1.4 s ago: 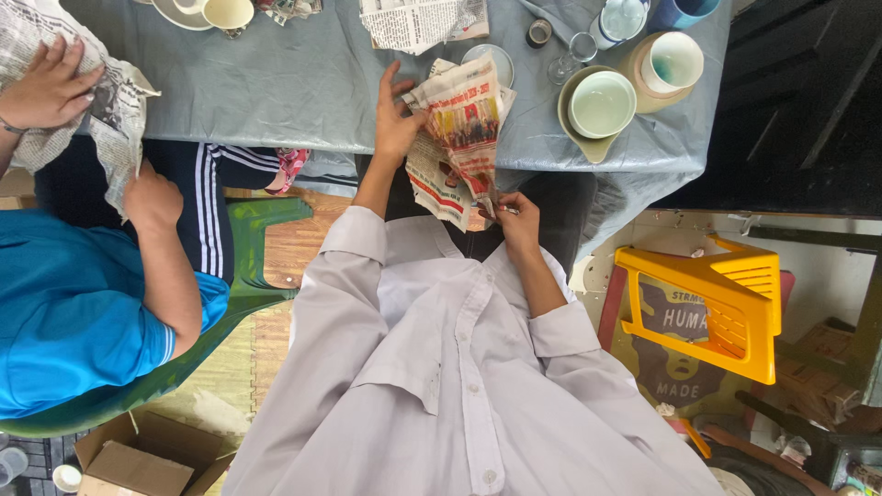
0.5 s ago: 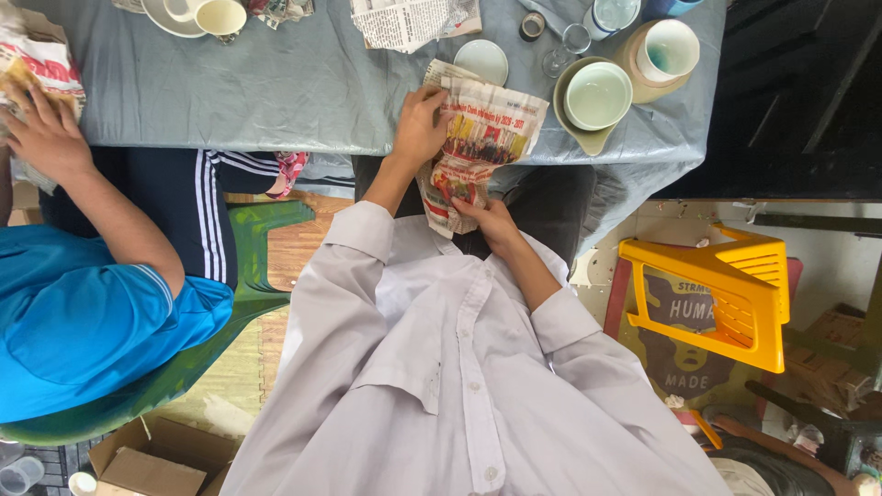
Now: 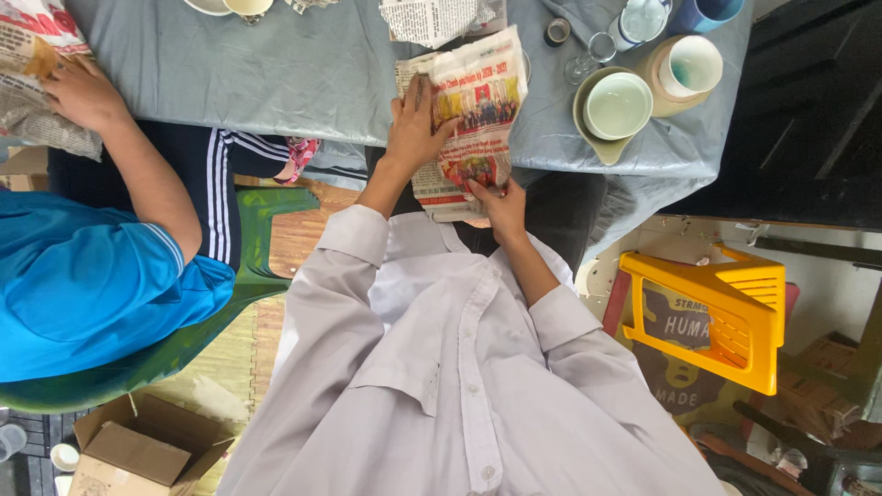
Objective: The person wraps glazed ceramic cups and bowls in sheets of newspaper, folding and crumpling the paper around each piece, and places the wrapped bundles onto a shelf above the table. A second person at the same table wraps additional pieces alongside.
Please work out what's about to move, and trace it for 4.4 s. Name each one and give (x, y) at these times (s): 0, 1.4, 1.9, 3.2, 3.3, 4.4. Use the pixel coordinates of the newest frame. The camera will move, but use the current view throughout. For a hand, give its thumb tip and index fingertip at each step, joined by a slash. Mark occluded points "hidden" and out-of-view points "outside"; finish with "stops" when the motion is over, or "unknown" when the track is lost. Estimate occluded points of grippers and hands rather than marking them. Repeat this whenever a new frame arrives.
small clear stemmed glass: (590, 58) (590, 58) (590, 58) (461, 167) (462, 167) hidden
left hand: (458, 124)/(423, 74) (472, 152)/(485, 130) (473, 147)/(488, 130) (419, 158)/(449, 165) (424, 158)/(454, 165) (451, 168)/(463, 165)
right hand: (469, 181)/(476, 172) (550, 136)/(582, 111) (568, 40)/(595, 15) (451, 182)/(456, 156) (452, 181)/(457, 154) (460, 215)/(458, 169)

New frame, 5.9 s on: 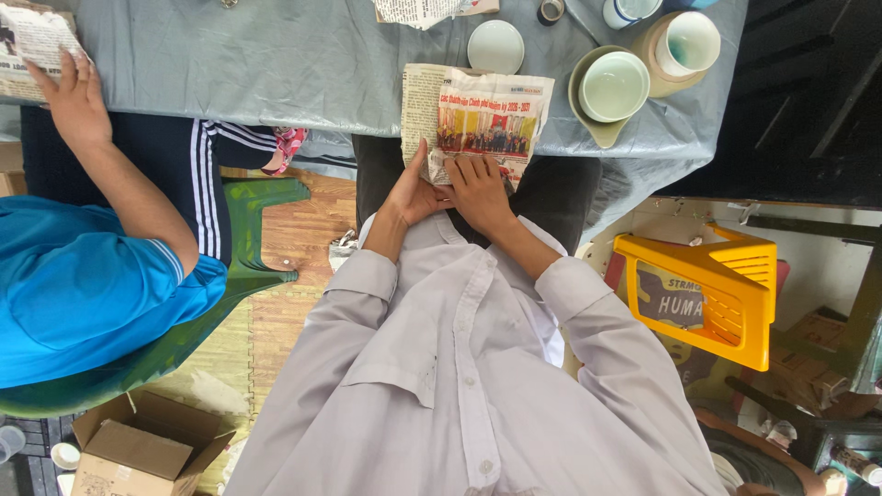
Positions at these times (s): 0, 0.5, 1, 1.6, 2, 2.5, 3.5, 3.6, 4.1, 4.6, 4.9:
newspaper sheet with red headlines and colour photo: (475, 124) (470, 129) (454, 131) (453, 132) (451, 131) (453, 134) (429, 145) (429, 145) (433, 151) (455, 172) (469, 163)
left hand: (422, 142)/(456, 154) (445, 157)/(457, 155) (430, 149)/(435, 141) (432, 164)/(438, 153) (434, 154)/(438, 145) (440, 162)/(443, 142) (431, 159)/(429, 136) (432, 159)/(431, 138) (438, 155)/(438, 140) (472, 180)/(469, 165) (483, 183)/(478, 161)
right hand: (440, 187)/(449, 158) (437, 184)/(447, 160) (431, 193)/(436, 166) (433, 189)/(444, 166) (432, 190)/(441, 166) (444, 185)/(453, 167) (438, 191)/(443, 174) (437, 192)/(443, 175) (440, 191)/(452, 168) (481, 177)/(466, 154) (484, 166)/(484, 138)

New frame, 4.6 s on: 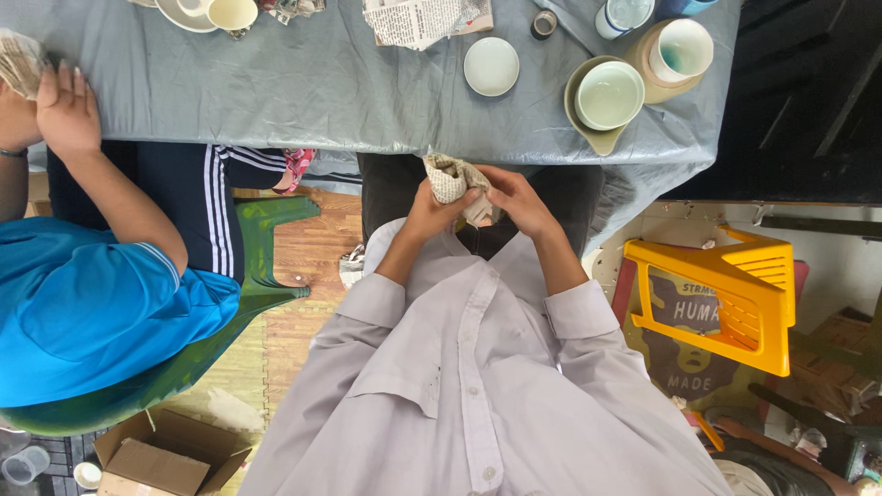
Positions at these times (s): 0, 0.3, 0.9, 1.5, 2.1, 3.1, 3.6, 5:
newspaper sheet with red headlines and colour photo: (458, 186) (471, 177) (476, 201) (457, 200) (471, 165) (465, 166) (465, 209) (480, 256)
left hand: (475, 193)/(471, 178) (485, 196)/(479, 175) (477, 220)/(477, 187) (468, 216)/(460, 186) (456, 185)/(478, 166) (476, 189)/(438, 139) (465, 178)/(457, 171) (458, 219)/(470, 221)
right hand: (483, 189)/(468, 167) (485, 179)/(484, 152) (506, 203)/(486, 174) (490, 199)/(502, 196) (521, 165)/(485, 161) (472, 212)/(467, 190) (472, 221)/(456, 209) (497, 254)/(462, 250)

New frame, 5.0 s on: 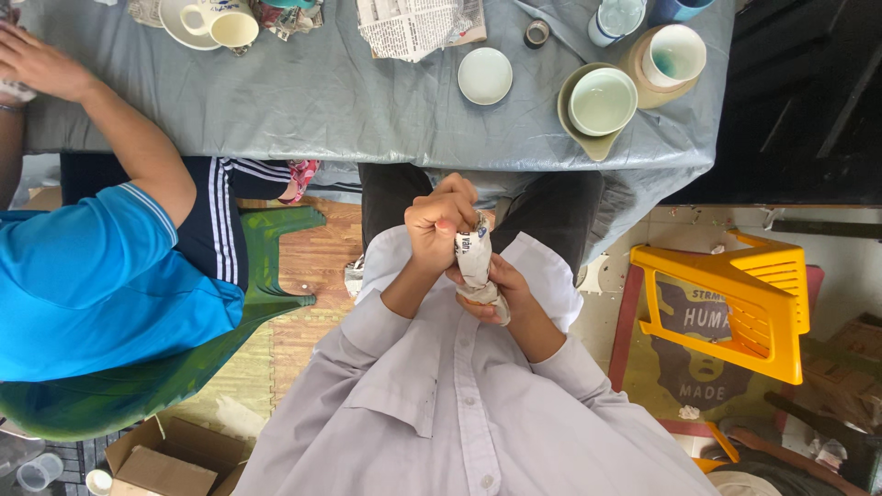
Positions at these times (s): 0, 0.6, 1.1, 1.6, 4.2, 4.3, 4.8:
newspaper sheet with red headlines and colour photo: (475, 265) (486, 262) (477, 255) (466, 248) hidden outside outside
left hand: (450, 229)/(464, 230) (462, 224)/(481, 236) (461, 227)/(467, 221) (480, 237)/(471, 238) (439, 108)/(429, 103) (436, 107)/(428, 96) (417, 88)/(386, 60)
right hand: (494, 262)/(459, 259) (499, 267)/(461, 252) (490, 253)/(459, 254) (493, 272)/(467, 257) outside (450, 13)/outside (463, 115)/(470, 88)

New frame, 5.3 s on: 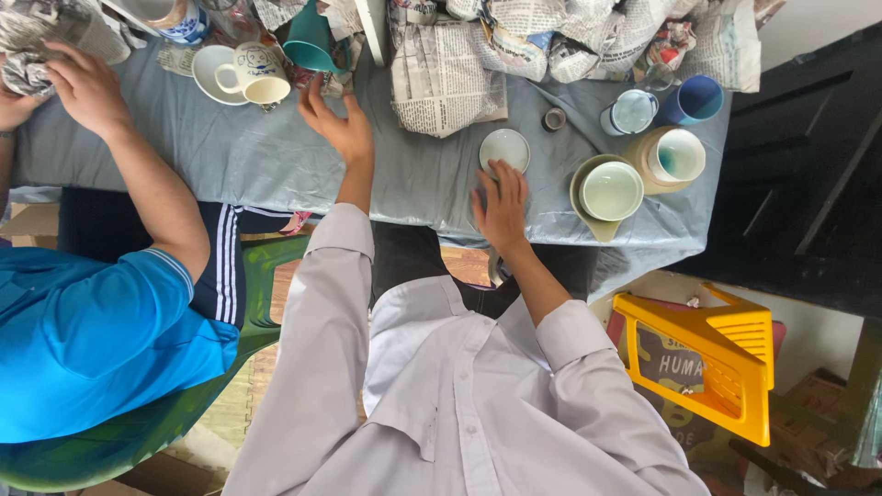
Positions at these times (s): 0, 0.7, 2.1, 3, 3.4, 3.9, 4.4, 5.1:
black-and-white newspaper sheet: hidden hidden (443, 201) (484, 188) (479, 197) (487, 220) (462, 211) (484, 176)
left hand: (345, 79)/(309, 56) (303, 2)/outside (476, 247)/(466, 219) (401, 219)/(406, 215) (404, 221)/(408, 213) (418, 232)/(421, 225) (372, 223)/(378, 221) (380, 226)/(375, 219)
right hand: (472, 192)/(475, 172) (463, 209)/(459, 196) (480, 245)/(481, 238) (538, 220)/(542, 217) (494, 229)/(516, 199) (468, 227)/(470, 213) (549, 196)/(559, 196) (502, 211)/(513, 184)

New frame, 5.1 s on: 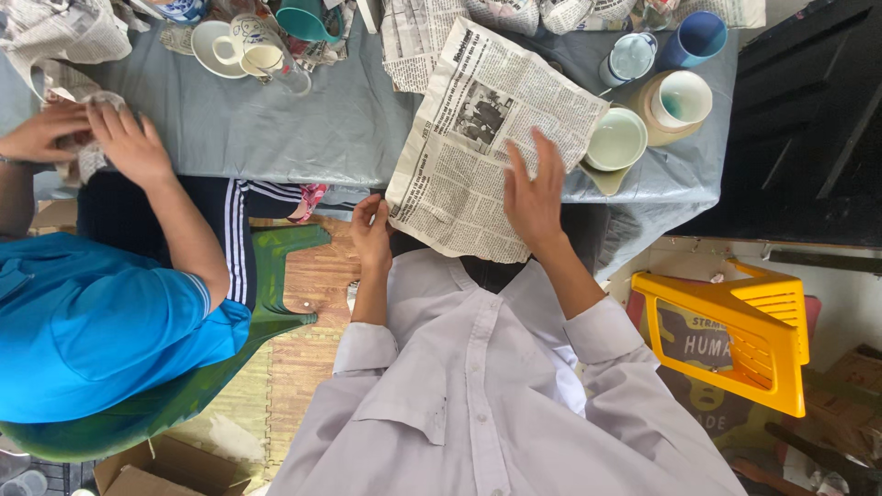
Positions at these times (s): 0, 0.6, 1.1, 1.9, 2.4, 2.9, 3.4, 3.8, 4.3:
black-and-white newspaper sheet: (485, 142) (488, 142) (490, 142) (491, 143) (497, 144) (496, 148) (504, 154) (509, 157) (504, 149)
tall clear drinking glass: (283, 70) (283, 70) (283, 70) (442, 136) (480, 213) (488, 227) (493, 231) (495, 238) (486, 238)
left hand: (383, 199)/(378, 192) (379, 189)/(369, 177) (305, 69)/(253, 30) (407, 137)/(399, 145) (459, 201)/(450, 203) (443, 255)/(446, 243) (456, 239)/(463, 226) (483, 253)/(484, 232) (465, 225)/(464, 211)
right hand: (504, 173)/(513, 143) (455, 197)/(472, 141) (455, 197)/(472, 142) (458, 195)/(474, 152) (480, 228)/(488, 195) (475, 237)/(482, 206) (479, 235)/(485, 207) (483, 244)/(484, 215) (468, 257)/(475, 214)

